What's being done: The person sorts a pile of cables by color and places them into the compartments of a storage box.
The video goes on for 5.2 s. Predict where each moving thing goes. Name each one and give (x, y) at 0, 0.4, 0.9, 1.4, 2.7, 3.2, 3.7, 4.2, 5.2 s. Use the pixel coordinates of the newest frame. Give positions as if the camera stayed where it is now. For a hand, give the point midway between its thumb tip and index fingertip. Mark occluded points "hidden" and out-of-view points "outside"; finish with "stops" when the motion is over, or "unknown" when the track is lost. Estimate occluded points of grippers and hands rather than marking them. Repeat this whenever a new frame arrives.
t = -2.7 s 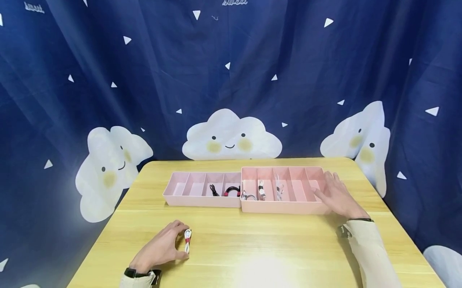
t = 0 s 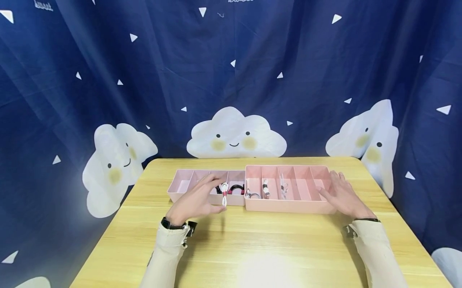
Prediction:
white coiled cable with red tie: (224, 194) (233, 189) (245, 184) (258, 181) (273, 176) (280, 176) (285, 179) (291, 180) (301, 184)
left hand: (225, 194) (233, 189) (245, 185) (259, 182) (273, 178) (281, 178) (286, 181) (291, 182) (302, 187)

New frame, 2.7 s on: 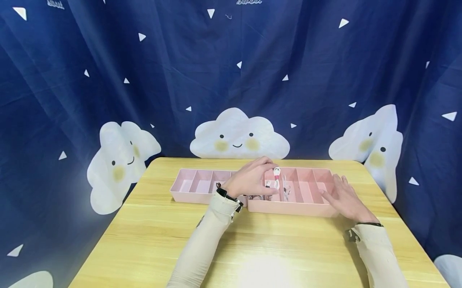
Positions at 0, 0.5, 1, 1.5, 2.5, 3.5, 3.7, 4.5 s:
white coiled cable with red tie: (277, 178) (284, 178) (289, 180) (295, 182) (304, 186) (306, 187) (306, 187) hidden
left hand: (277, 179) (285, 180) (290, 183) (295, 184) (305, 189) (306, 193) (306, 193) unknown

